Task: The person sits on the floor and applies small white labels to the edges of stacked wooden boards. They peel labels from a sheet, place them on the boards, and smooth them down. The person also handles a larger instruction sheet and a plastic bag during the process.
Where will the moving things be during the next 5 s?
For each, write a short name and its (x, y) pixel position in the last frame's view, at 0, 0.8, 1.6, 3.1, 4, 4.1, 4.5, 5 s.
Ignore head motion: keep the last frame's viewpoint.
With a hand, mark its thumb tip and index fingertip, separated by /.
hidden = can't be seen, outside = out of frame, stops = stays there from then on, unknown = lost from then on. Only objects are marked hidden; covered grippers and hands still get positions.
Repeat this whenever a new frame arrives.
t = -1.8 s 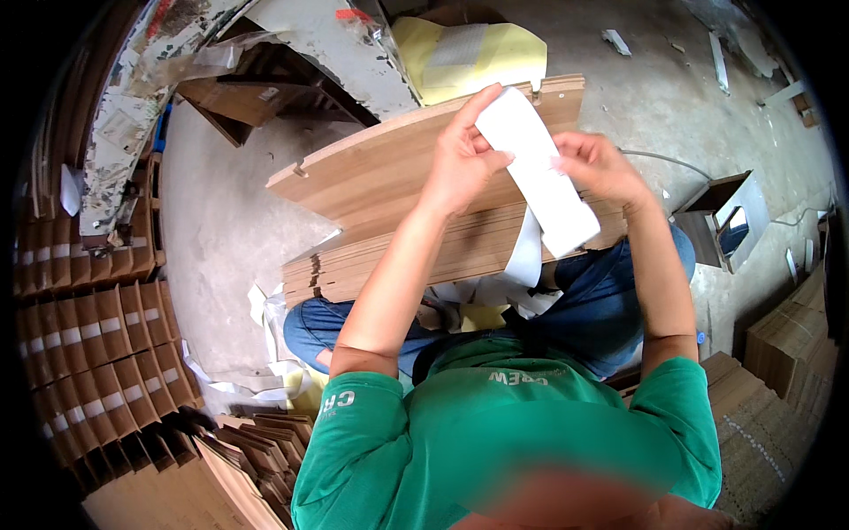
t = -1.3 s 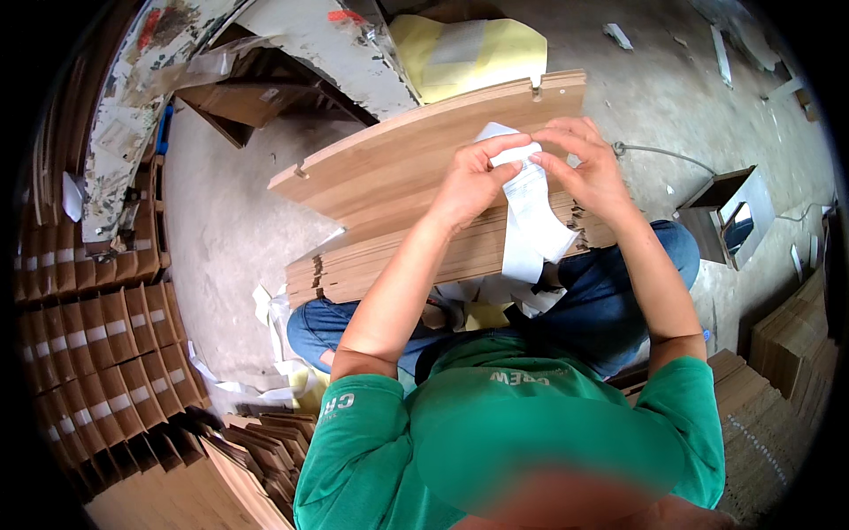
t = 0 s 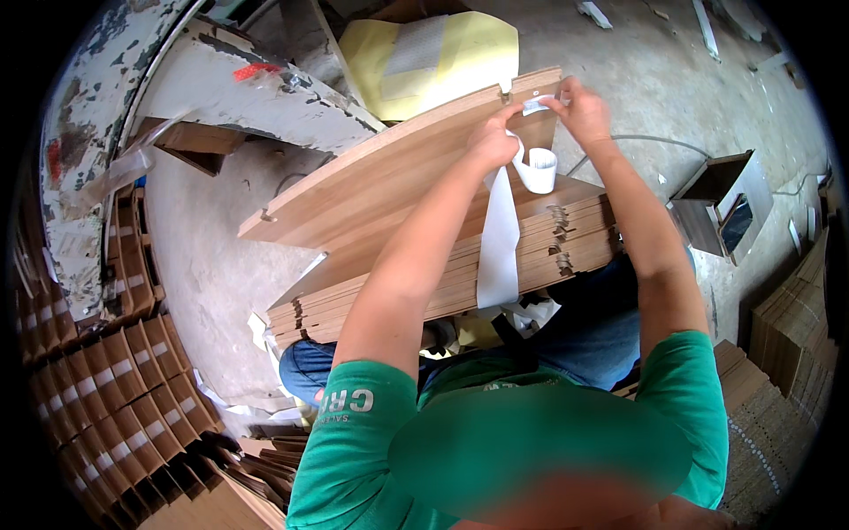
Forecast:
white label strip: (520, 170) (238, 474) (248, 414) (329, 404) hidden hidden hidden hidden
white backing paper strip: (499, 252) (328, 358) (304, 363) (371, 333) (466, 303) (462, 302) hidden hidden
small white label: (536, 105) (514, 124) hidden hidden hidden hidden hidden hidden
stack of wooden boards: (451, 272) (416, 265) (385, 184) (410, 173) stops
warning label sheets: hidden hidden hidden hidden hidden hidden (657, 315) (614, 275)
left hand: (512, 142)/(517, 108) (224, 488)/(213, 494) (234, 411)/(221, 405) (303, 408)/(309, 406) (263, 335)/(263, 331) (259, 330)/(259, 323) (295, 282)/(292, 274) (323, 291)/(315, 285)
right hand: (551, 97)/(565, 95) (482, 260)/(472, 211) (437, 196)/(400, 152) (409, 332)/(392, 320) (487, 305)/(484, 285) (479, 295)/(479, 274) (469, 326)/(466, 309) (628, 307)/(635, 311)

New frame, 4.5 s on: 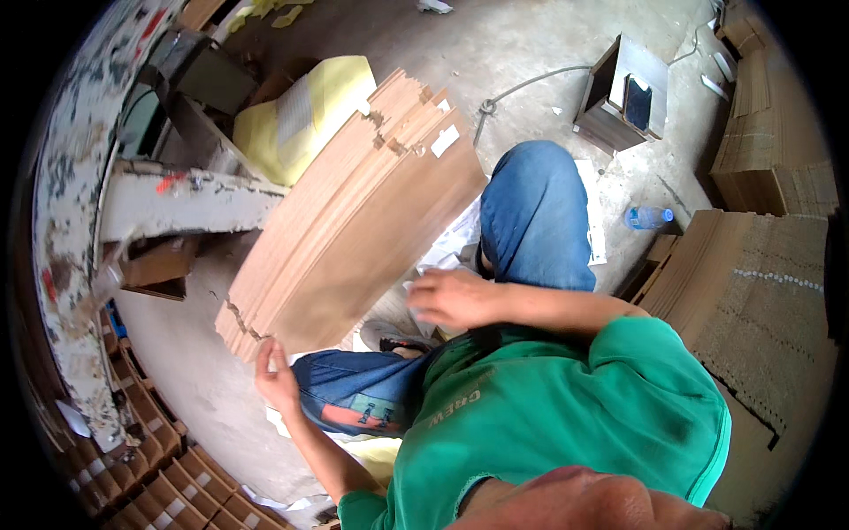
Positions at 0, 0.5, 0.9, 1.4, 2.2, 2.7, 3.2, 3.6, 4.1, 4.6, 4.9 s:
warning label sheets: (592, 219) (562, 218) (558, 219) (585, 108) (334, 261) (327, 287) (299, 282) (395, 231) (377, 243) (303, 341) (307, 330)
left hand: (275, 350)/(271, 346) (304, 350)/(296, 348) (327, 324)/(320, 321) (410, 266)/(402, 255) (290, 301)/(285, 291) (282, 308)/(304, 297) (318, 293)/(336, 261) (317, 280)/(295, 287) (286, 285)/(288, 278) (252, 285)/(259, 281) (255, 253)/(263, 264)
right hand: (426, 316)/(417, 304) (589, 239)/(599, 238) (579, 240)/(599, 234) (624, 162)/(622, 154) (424, 252)/(414, 244) (405, 266)/(399, 221) (378, 319)/(362, 263) (473, 208)/(459, 195) (503, 193)/(486, 186) (373, 213)/(356, 182) (368, 228)/(355, 218)

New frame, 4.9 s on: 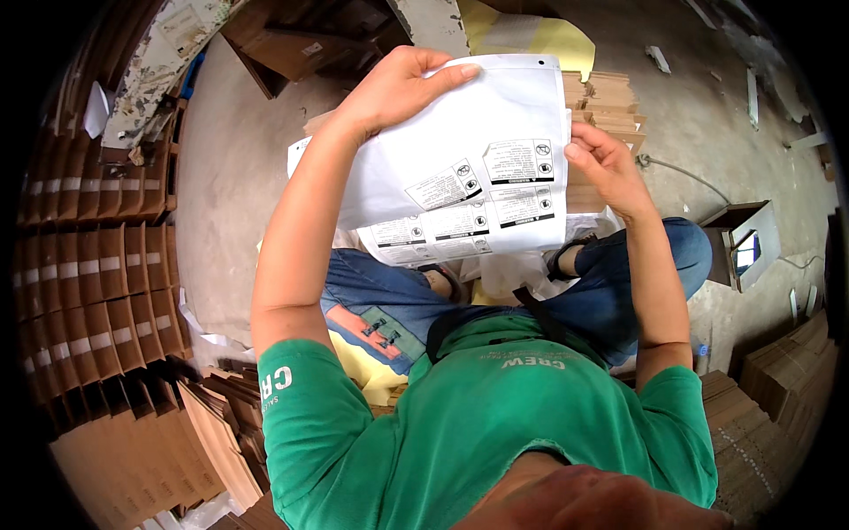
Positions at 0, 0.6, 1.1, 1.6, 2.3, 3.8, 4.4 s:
warning label sheets: (458, 166) (501, 164) (506, 178) (500, 169) (506, 176) (496, 203) (495, 179)
warning label sticker: hidden hidden hidden hidden (511, 121) (514, 157) (495, 202)
warning label sticker: hidden hidden hidden hidden (598, 116) (611, 124) (552, 108)
left hand: (481, 74)/(458, 91) (406, 73)/(392, 44) (489, 125)/(490, 110) (411, 156)/(414, 141) (418, 111)/(413, 96) (486, 130)/(511, 98) (454, 103)/(463, 91)
right hand: (565, 144)/(552, 131) (584, 149)/(573, 137) (596, 67)/(599, 42) (603, 163)/(619, 139) (618, 157)/(638, 123) (522, 151)/(515, 138) (542, 219)/(535, 210)

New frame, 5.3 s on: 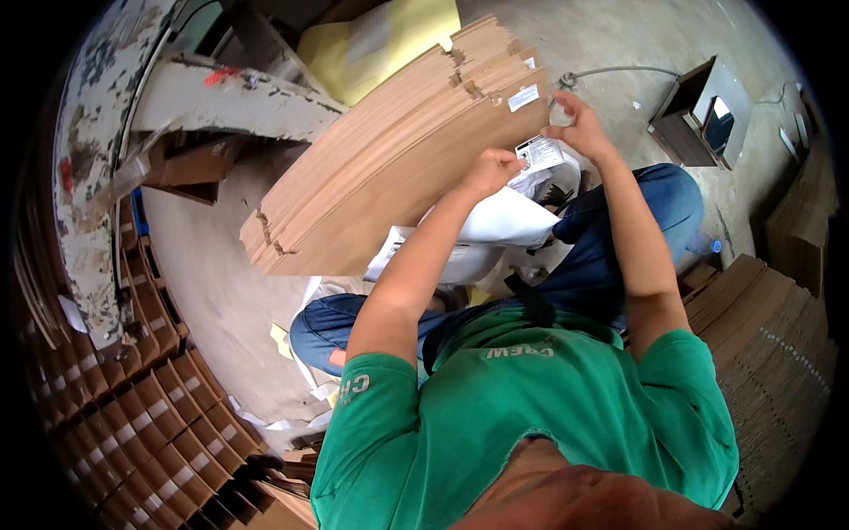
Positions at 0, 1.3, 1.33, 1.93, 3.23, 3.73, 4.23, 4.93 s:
notched wooden board: (411, 192) (411, 192) (411, 192) (452, 175) (446, 249) stops
warning label sheets: (484, 228) (485, 222) (482, 220) (315, 255) (332, 244) (322, 259) (324, 254) (355, 207)
warning label sticker: (539, 155) (521, 123) (523, 122) (525, 119) hidden hidden hidden hidden
warning label sticker: hidden hidden hidden (330, 238) (351, 226) (331, 240) (315, 247) (504, 145)
left hand: (523, 163)/(520, 167) (499, 152)/(484, 167) (499, 154)/(482, 172) (198, 281)/(216, 271) (336, 153)/(329, 136) (334, 173)/(350, 138) (330, 161)/(339, 137) (495, 139)/(483, 125)
right hand: (546, 127)/(544, 101) (524, 139)/(522, 136) (527, 136)/(524, 134) (536, 72)/(545, 74) (380, 167)/(371, 166) (361, 184)/(346, 172) (366, 188)/(359, 187) (507, 124)/(501, 120)

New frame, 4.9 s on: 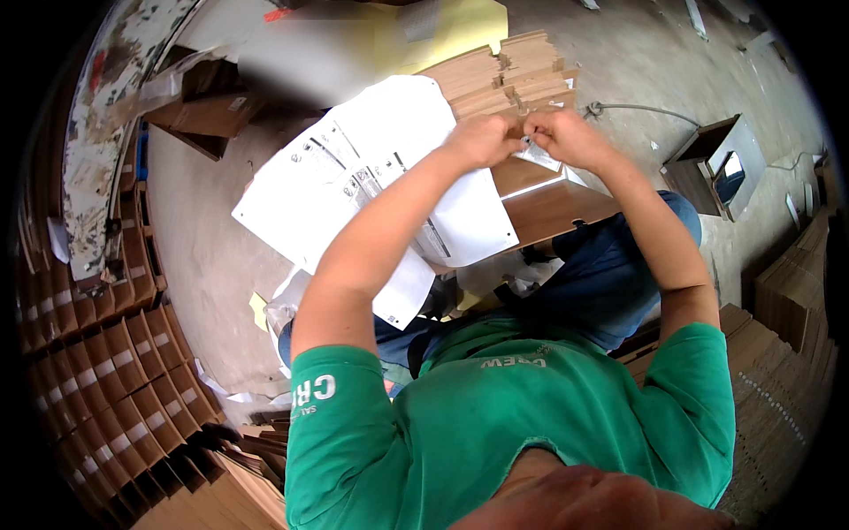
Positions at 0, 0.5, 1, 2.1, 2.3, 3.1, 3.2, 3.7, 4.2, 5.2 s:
notched wooden board: (517, 175) (517, 175) (517, 175) (517, 175) (517, 175) (517, 175) (441, 165) (440, 172) (508, 221) (508, 221)
warning label sheets: (371, 185) (406, 156) (418, 150) (394, 189) (411, 215) (373, 228) (366, 224) (310, 210) (354, 180) (381, 188)
warning label sticker: (537, 154) (552, 140) (549, 137) (550, 133) (545, 139) (545, 139) (545, 139) (545, 139) hidden hidden
left hand: (524, 148)/(513, 133) (528, 142)/(522, 145) (528, 138)/(523, 140) (493, 148)/(475, 156) (444, 141)/(429, 154) (375, 140)/(368, 149) (346, 132)/(344, 141) (241, 84)/(240, 93) (332, 5)/(324, 38) (328, 189)/(311, 142)
right hand: (538, 136)/(534, 131) (573, 153)/(566, 154) (563, 145)/(559, 144) (524, 149)/(522, 149) (558, 130)/(557, 131) (529, 145)/(525, 142) (560, 119)/(560, 118) (582, 104)/(582, 110) (463, 166)/(445, 136) (509, 110)/(503, 100)

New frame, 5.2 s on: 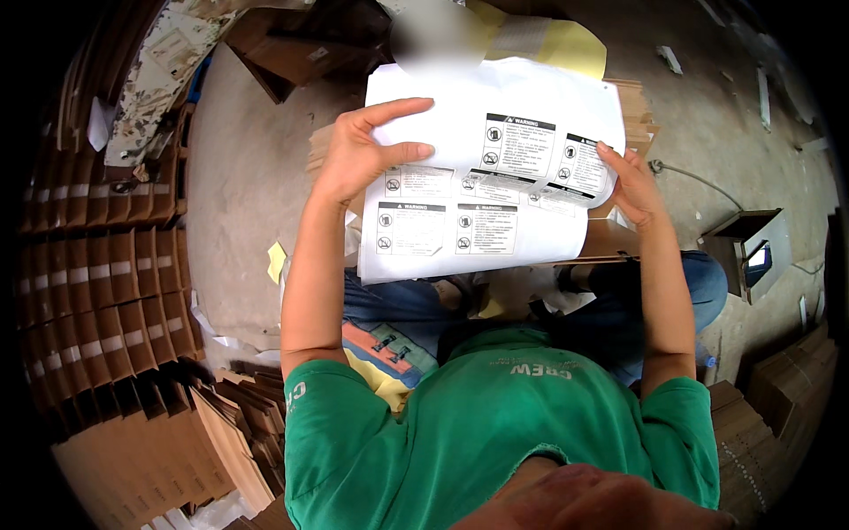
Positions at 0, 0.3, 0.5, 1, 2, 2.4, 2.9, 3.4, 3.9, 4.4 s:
warning label sheets: (484, 172) (495, 173) (479, 190) (466, 194) (472, 200) (504, 217) (481, 219) (541, 232) stops
warning label sticker: (519, 146) (533, 160) (530, 170) (518, 166) (523, 161) (578, 155) (614, 127) (610, 136) (599, 156) (578, 158)
warning label sticker: hidden hidden hidden hidden (492, 185) (536, 194) (562, 132) (572, 152) (560, 169) (544, 176)
left hand: (431, 155)/(428, 106) (439, 170)/(438, 117) (441, 172)/(442, 124) (442, 144)/(441, 111) (458, 120)/(465, 116) (502, 142)/(512, 143) (467, 160)/(467, 159) (567, 156)/(561, 141) (548, 169)/(541, 165) (531, 162)/(534, 162)
right hand: (602, 143)/(596, 132) (543, 171)/(555, 99) (524, 178)/(523, 133) (523, 163)/(522, 159) (542, 170)/(542, 156) (584, 135)/(580, 131) (634, 103)/(631, 92) (615, 107)/(612, 102) (609, 126)/(605, 126) (591, 130)/(589, 118)

